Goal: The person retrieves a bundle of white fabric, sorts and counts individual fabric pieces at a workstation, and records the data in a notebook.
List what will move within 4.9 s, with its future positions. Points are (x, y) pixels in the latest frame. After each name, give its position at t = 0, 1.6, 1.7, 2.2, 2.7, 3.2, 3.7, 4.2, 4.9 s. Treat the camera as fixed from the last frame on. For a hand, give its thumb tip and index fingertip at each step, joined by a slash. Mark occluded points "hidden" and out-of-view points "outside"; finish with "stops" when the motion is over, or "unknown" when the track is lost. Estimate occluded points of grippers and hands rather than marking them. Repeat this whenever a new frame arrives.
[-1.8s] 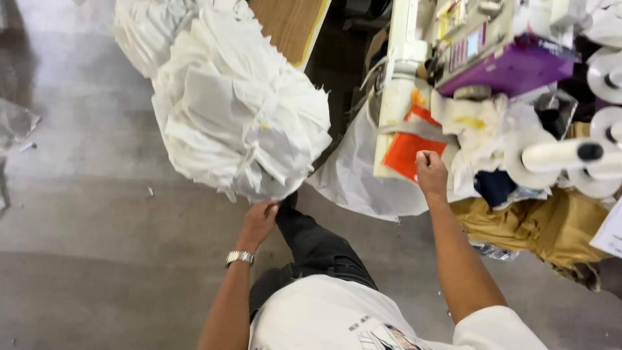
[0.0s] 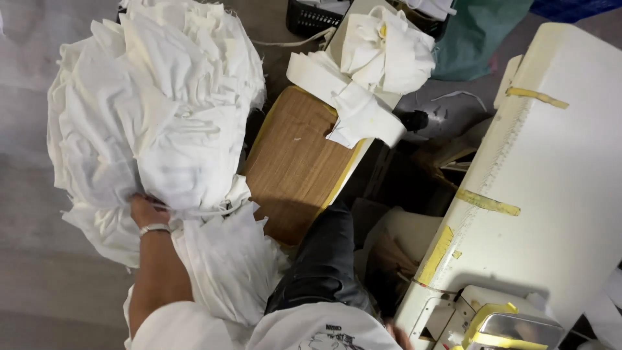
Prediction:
large bundle of white fabric pieces: (155, 112) outside outside outside outside outside stops
white fabric tie strip with label: (185, 211) outside outside outside outside outside outside (601, 186) (607, 184)
left hand: (139, 187)/(141, 190) outside outside (615, 248)/outside outside (553, 233)/(564, 236) outside (617, 197)/(613, 186) outside/(597, 191)
right hand: (384, 307)/(384, 305) (501, 276)/(501, 260) (483, 286)/(481, 271) (307, 341)/(312, 332) unknown

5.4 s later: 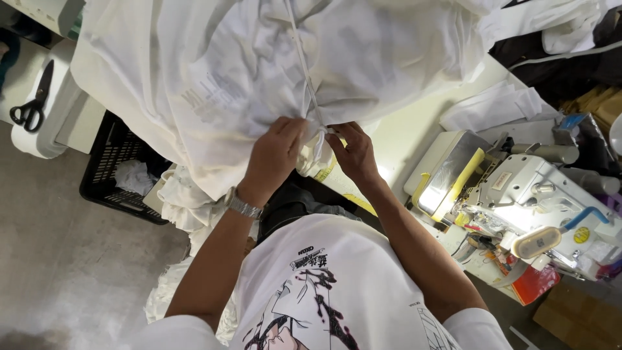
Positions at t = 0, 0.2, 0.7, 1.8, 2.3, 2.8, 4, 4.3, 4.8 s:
white fabric tie strip with label: (319, 126) (322, 128) (309, 126) (315, 119) (318, 123) (318, 120) (318, 119) (328, 135) (354, 142)
left hand: (301, 130)/(308, 125) (318, 131)/(324, 125) (310, 127)/(311, 121) (318, 137)/(314, 133) (310, 138)/(312, 136) (314, 137)/(317, 135) (297, 123)/(306, 113) (318, 124)/(323, 111) (316, 124)/(324, 102)
right hand: (327, 136)/(325, 126) (327, 136)/(325, 126) (316, 146)/(314, 137) (326, 130)/(318, 122) (340, 128)/(335, 122) (328, 134)/(317, 128) (317, 131)/(315, 129) (340, 164)/(339, 172) (427, 275)/(416, 285)

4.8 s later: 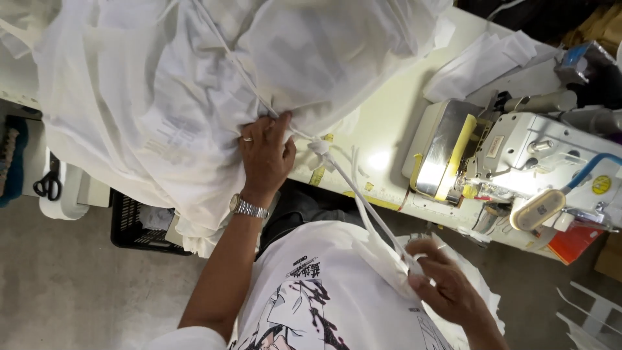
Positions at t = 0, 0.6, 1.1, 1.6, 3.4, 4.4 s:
white fabric tie strip with label: (321, 151) (291, 181) (311, 167) (318, 187) (354, 257) (454, 341)
left hand: (286, 139)/(285, 117) (254, 173)/(245, 172) (282, 182)/(288, 162) (314, 192)/(323, 178) outside (378, 209)/(370, 214)
right hand: (418, 273)/(413, 284) (332, 175)/(320, 193) (357, 191)/(344, 197) (367, 216)/(371, 224) (371, 255)/(365, 253) outside

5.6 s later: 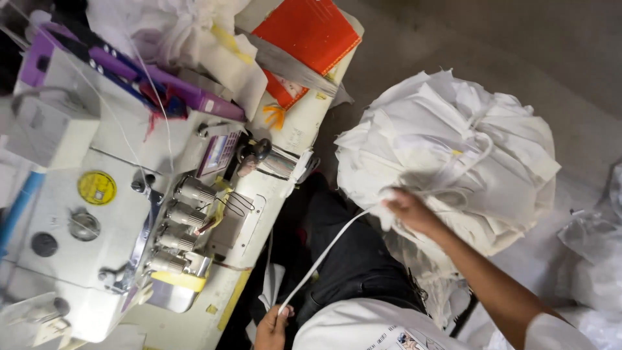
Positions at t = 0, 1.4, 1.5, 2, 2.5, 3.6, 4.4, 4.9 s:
white fabric tie strip with label: (335, 241) (299, 281) (306, 274) (309, 275) (308, 274) (307, 274) (396, 241) (409, 282)
left hand: (285, 307)/(292, 311) (286, 304)/(290, 294) (267, 306)/(273, 293) (301, 285)/(300, 278) (305, 298)/(303, 289) (302, 290)/(300, 281) (309, 279)/(308, 286) (374, 229)/(374, 237)
right hand: (383, 202)/(378, 196) (318, 280)/(308, 276) (326, 259)/(315, 254) (319, 267)/(311, 272) (331, 261)/(319, 247) (327, 265)/(315, 254) unknown

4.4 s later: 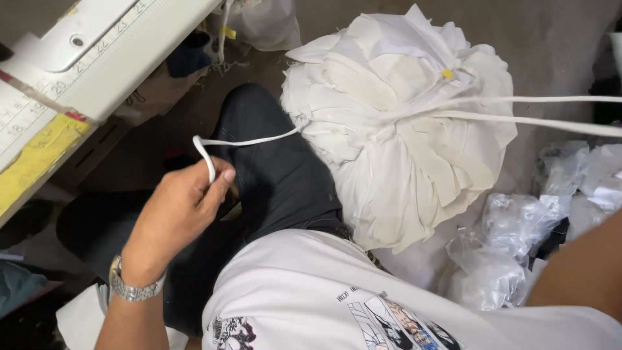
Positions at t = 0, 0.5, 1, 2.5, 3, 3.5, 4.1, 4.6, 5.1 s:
white fabric tie strip with label: (408, 109) (480, 113) (479, 223) hidden hidden hidden hidden hidden hidden
left hand: (229, 173)/(223, 189) outside (310, 64)/(317, 39) (176, 230)/(178, 217) (126, 301)/(124, 290) outside outside outside outside

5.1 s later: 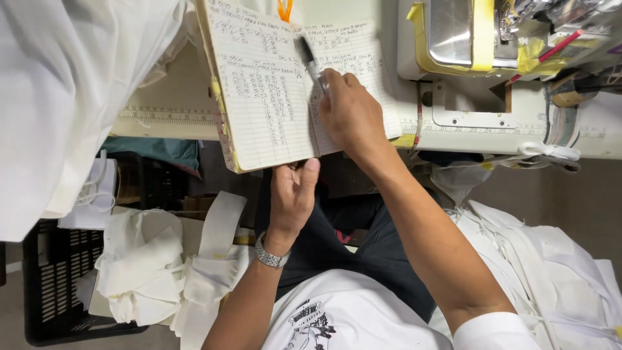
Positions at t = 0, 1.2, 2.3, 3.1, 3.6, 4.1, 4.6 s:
red-covered notebook: (301, 89) (304, 59) (302, 81) stops
clear pen with black cap: (313, 63) (395, 75) (352, 105) (352, 106) (362, 104) (359, 110) (360, 102)
left hand: (312, 162)/(296, 129) (344, 134)/(338, 103) (268, 111)/(255, 107) stops
right hand: (324, 95)/(324, 84) (390, 54)/(343, 65) (297, 107)/(317, 112) (299, 105)/(316, 111) (311, 100)/(321, 108) stops

